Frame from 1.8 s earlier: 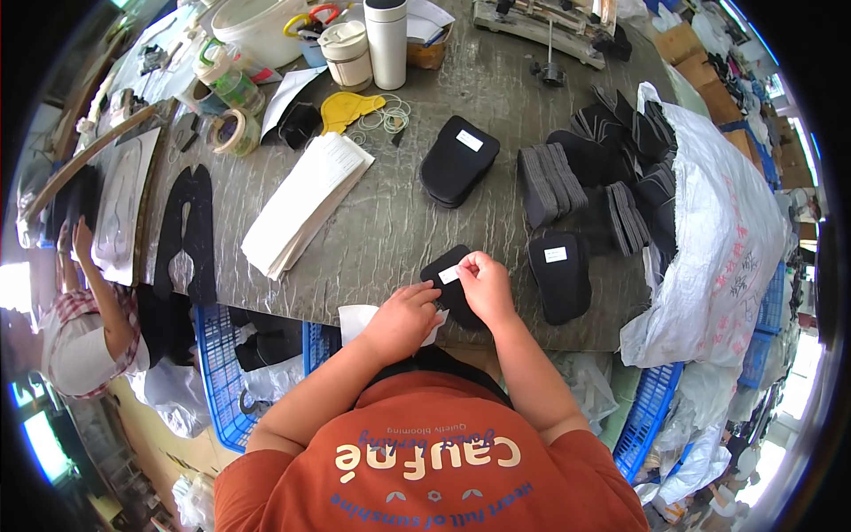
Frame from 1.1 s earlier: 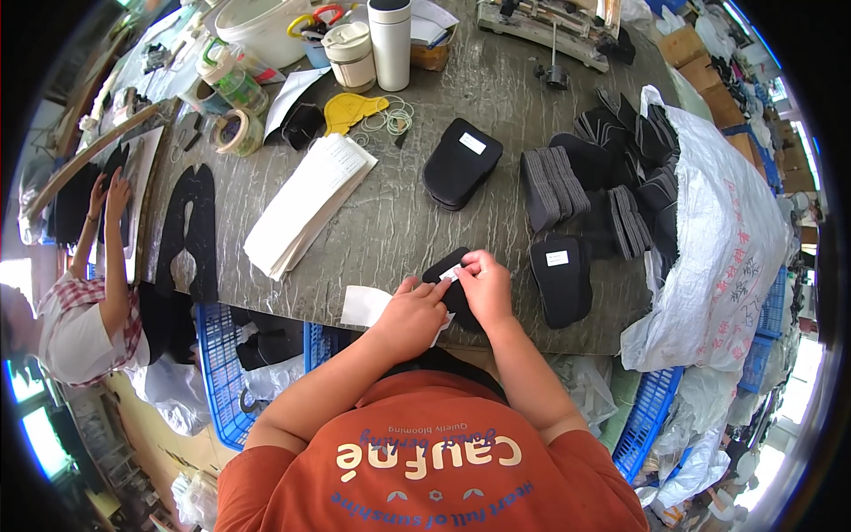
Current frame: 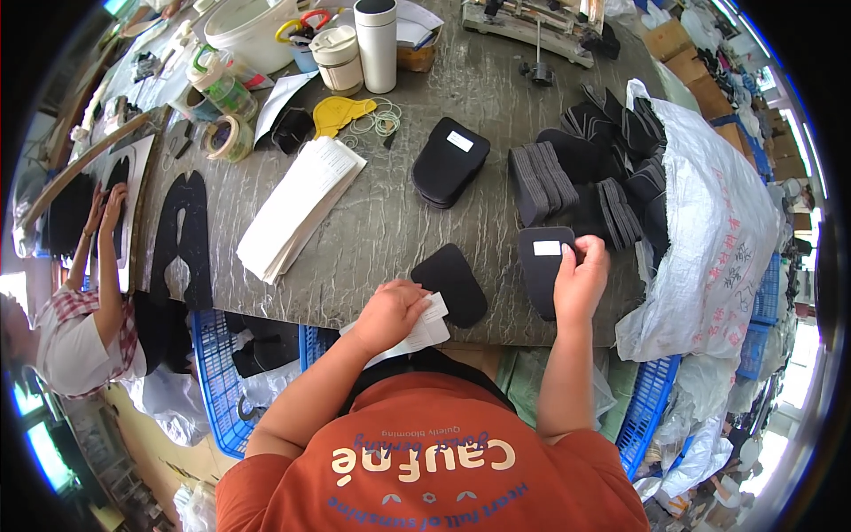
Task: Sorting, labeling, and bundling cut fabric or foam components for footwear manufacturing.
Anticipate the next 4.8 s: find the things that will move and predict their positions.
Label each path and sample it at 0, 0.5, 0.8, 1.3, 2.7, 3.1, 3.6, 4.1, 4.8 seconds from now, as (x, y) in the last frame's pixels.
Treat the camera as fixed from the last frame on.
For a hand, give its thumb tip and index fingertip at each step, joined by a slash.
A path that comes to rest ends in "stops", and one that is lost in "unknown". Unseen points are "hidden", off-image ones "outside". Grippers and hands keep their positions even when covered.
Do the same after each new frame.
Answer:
white label backing strip: (415, 332) (421, 325) (356, 333) (362, 321) (411, 344) (405, 334) (365, 309) (366, 301) (361, 308)
small white label: hidden (441, 281) (442, 272) (440, 271) (551, 243) stops
small white label: hidden hidden hidden hidden (437, 299) (433, 303) (441, 271) stops
left hand: (423, 306)/(419, 306) (419, 303)/(413, 302) (431, 319)/(423, 313) (434, 319)/(426, 315) (426, 309)/(419, 308) (411, 290)/(415, 310) (432, 322)/(422, 314) (436, 321)/(428, 313) (427, 327)/(418, 319)
right hand: (570, 246)/(578, 245) (451, 277)/(456, 276) (449, 267)/(454, 266) (448, 265)/(453, 266) (528, 254)/(534, 243) (439, 299)/(445, 299) (447, 266)/(451, 266) (446, 264)/(450, 264) (457, 260)/(464, 259)

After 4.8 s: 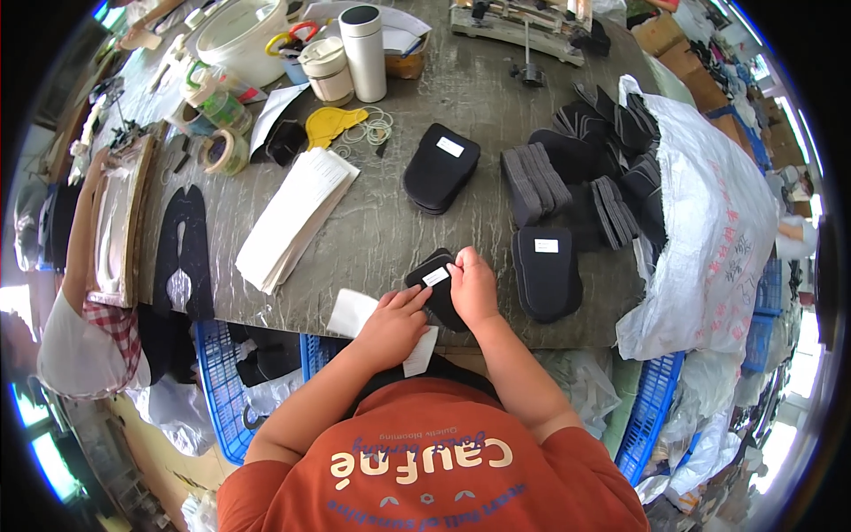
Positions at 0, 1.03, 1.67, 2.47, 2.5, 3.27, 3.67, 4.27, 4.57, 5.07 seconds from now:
white label backing strip: (359, 315) (392, 324) (357, 308) (357, 313) (357, 313) (357, 320) (358, 319) (358, 311) (360, 300) (352, 327)
black foam tongue piece: (439, 289) (556, 265) stops
black foam tongue piece: hidden (429, 278) (429, 278) (429, 278) (429, 278) (429, 278) (429, 278) (429, 278) (429, 278) (455, 285)
small white label: (435, 277) (556, 240) stops
small white label: hidden hidden (438, 277) (434, 277) (434, 277) (436, 281) (435, 281) (434, 279) (435, 276) (464, 272)
left hand: (425, 332)/(416, 325) (404, 296)/(398, 291) (428, 329)/(424, 320) (429, 329)/(427, 317) (429, 330)/(427, 317) (425, 328)/(424, 316) (427, 327)/(424, 317) (431, 327)/(430, 315) (436, 317)/(431, 309) (420, 327)/(414, 326)
right hand: (452, 265)/(460, 263) (415, 314)/(421, 291) (445, 271)/(449, 271) (443, 272)/(446, 267) (444, 271)/(447, 266) (443, 276)/(443, 274) (442, 276)/(443, 275) (443, 273)/(455, 257) (449, 268)/(459, 259) (477, 266)/(485, 269)

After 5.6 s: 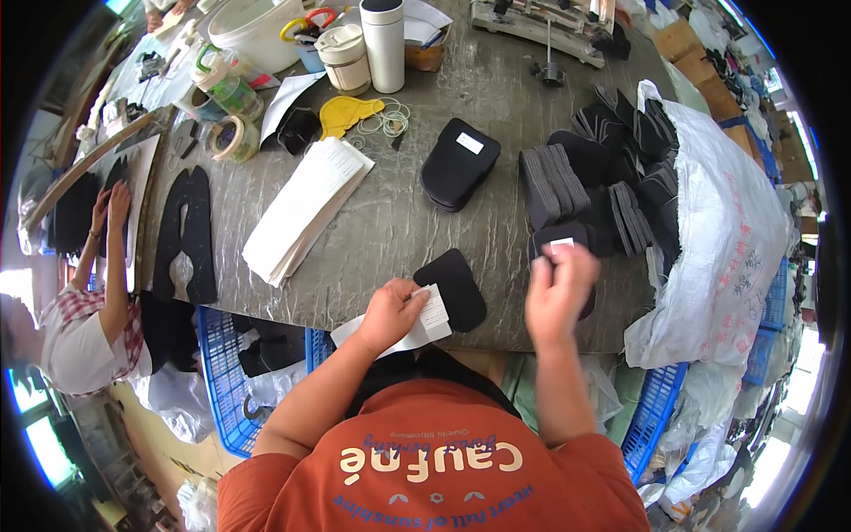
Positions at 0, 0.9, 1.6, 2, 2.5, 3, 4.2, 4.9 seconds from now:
white label backing strip: (419, 326) (355, 344) (361, 330) (370, 303) (355, 317) (357, 335) (358, 348) (364, 318)
black foam tongue piece: (453, 286) (453, 286) (453, 286) (453, 286) (449, 291) (571, 269) stops
small white label: hidden (447, 280) (448, 278) (448, 276) (452, 276) (577, 248) (572, 240) (572, 240)
left hand: (423, 298)/(419, 300) (432, 327)/(429, 318) (436, 326)/(433, 316) (438, 330)/(438, 315) (431, 335)/(427, 329) (429, 315)/(426, 309) (435, 329)/(429, 322) (440, 322)/(440, 314)
right hand: (535, 265)/(543, 254) (453, 275)/(455, 276) (451, 274)/(456, 271) (452, 272)/(469, 259) (467, 268)/(473, 269) (596, 247)/(608, 247) (451, 269)/(455, 267) (450, 268)/(460, 259)

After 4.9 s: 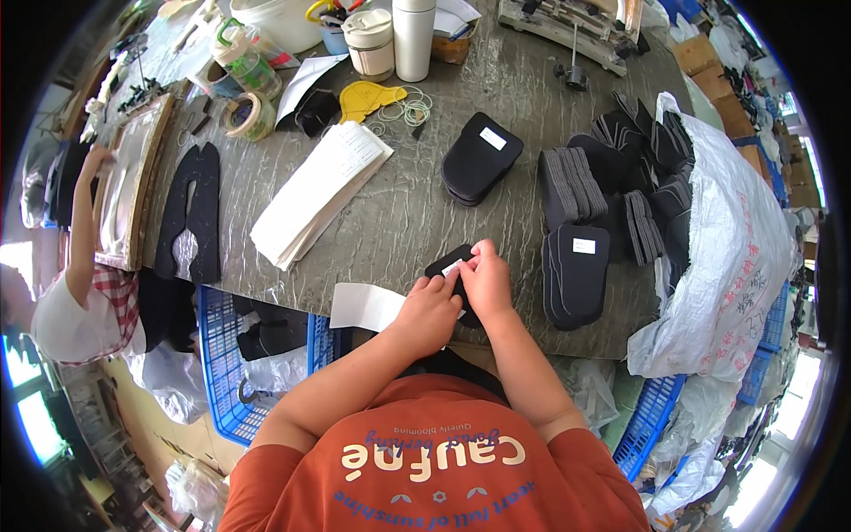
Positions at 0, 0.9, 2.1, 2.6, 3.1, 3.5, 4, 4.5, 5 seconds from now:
white label backing strip: (371, 307) (435, 328) hidden hidden hidden hidden hidden hidden hidden
black foam tongue piece: (457, 281) (572, 275) (579, 271) stops
black foam tongue piece: hidden hidden hidden hidden hidden (450, 276) (459, 294) stops
small white label: (452, 269) (576, 247) stops
small white label: hidden hidden hidden (590, 455) (609, 384) (499, 219) (460, 269) (457, 280) (455, 281)
stack of plain black foam pieces: (572, 185) (572, 185) (572, 185) (572, 196) (589, 153) (462, 287) (461, 306) stops
left hand: (448, 316)/(448, 308) (432, 308)/(425, 312) (486, 352)/(487, 343) (550, 182)/(573, 148) (547, 162)/(576, 114) (450, 285)/(453, 265) (426, 341)/(442, 312) (434, 340)/(449, 313) (434, 339)/(449, 312)
right hand: (461, 262)/(472, 255) (592, 250)/(604, 243) (553, 453)/(571, 456) (568, 447)/(590, 456) (576, 388)/(610, 390) (458, 304)/(509, 239) (470, 280)/(476, 274) (466, 273)/(468, 274) (464, 275)/(467, 273)

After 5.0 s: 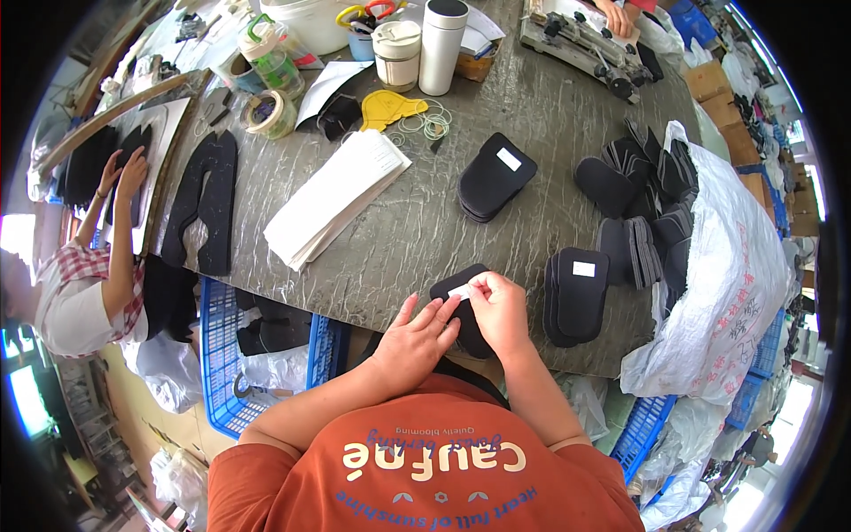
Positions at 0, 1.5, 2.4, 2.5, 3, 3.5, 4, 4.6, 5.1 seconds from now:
black foam tongue piece: (464, 306) (458, 302) (568, 286) (568, 286) (542, 283) (533, 312) hidden hidden hidden
small white label: (460, 293) (456, 287) (568, 267) (568, 267) (543, 263) (540, 310) hidden hidden hidden
stack of plain black foam pieces: (467, 317) (467, 317) (466, 303) (443, 289) (426, 253) stops
thick stack of labeled black foam pieces: (576, 297) (576, 297) (576, 297) (576, 297) (550, 290) (539, 299) (527, 294) (515, 302) (498, 286)
left hand: (437, 348)/(453, 323) (441, 313)/(442, 277) (435, 296)/(412, 273) (425, 282)/(403, 261) (501, 285)/(487, 273) (514, 312)/(542, 247) (484, 333)/(528, 251) (471, 348)/(513, 270) (471, 302)/(452, 242)
right hand: (470, 288)/(474, 286) (472, 279)/(482, 278) (455, 293)/(485, 266) (435, 284)/(463, 256) (549, 278)/(596, 264) (509, 313)/(522, 286) (484, 331)/(552, 293) (547, 327)/(545, 265) (504, 313)/(520, 259)

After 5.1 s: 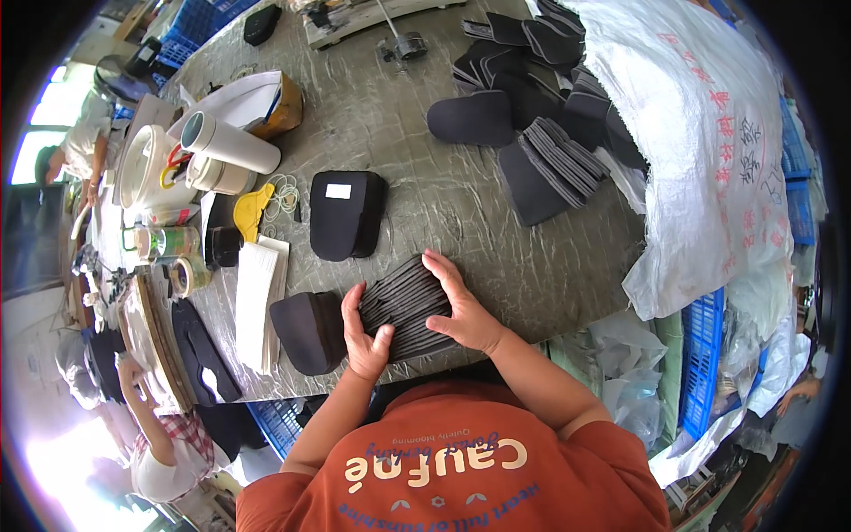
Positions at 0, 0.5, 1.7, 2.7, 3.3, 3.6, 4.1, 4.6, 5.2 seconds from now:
thick stack of labeled black foam pieces: (406, 310) (419, 320) (427, 332) (434, 329) (413, 330) (422, 331) (426, 348) (436, 345) (437, 345)
stack of labeled black foam pieces: (347, 214) (347, 214) (347, 214) (347, 214) (352, 208) (421, 238) (424, 272) (415, 276) (417, 283)
left hand: (399, 331)/(359, 286) (383, 320)/(377, 300) (414, 382)/(402, 314) (429, 364)/(407, 303) (347, 206)/(326, 206) (416, 256)/(396, 221) (416, 306)/(414, 245) (364, 259)/(379, 244) (368, 272)/(373, 256)
right hand: (424, 332)/(424, 262) (456, 309)/(446, 239) (455, 321)/(436, 269) (455, 363)/(446, 268) (449, 343)/(407, 305) (456, 354)/(419, 307) (456, 363)/(422, 323) (449, 291)/(439, 220) (428, 293)/(432, 232)

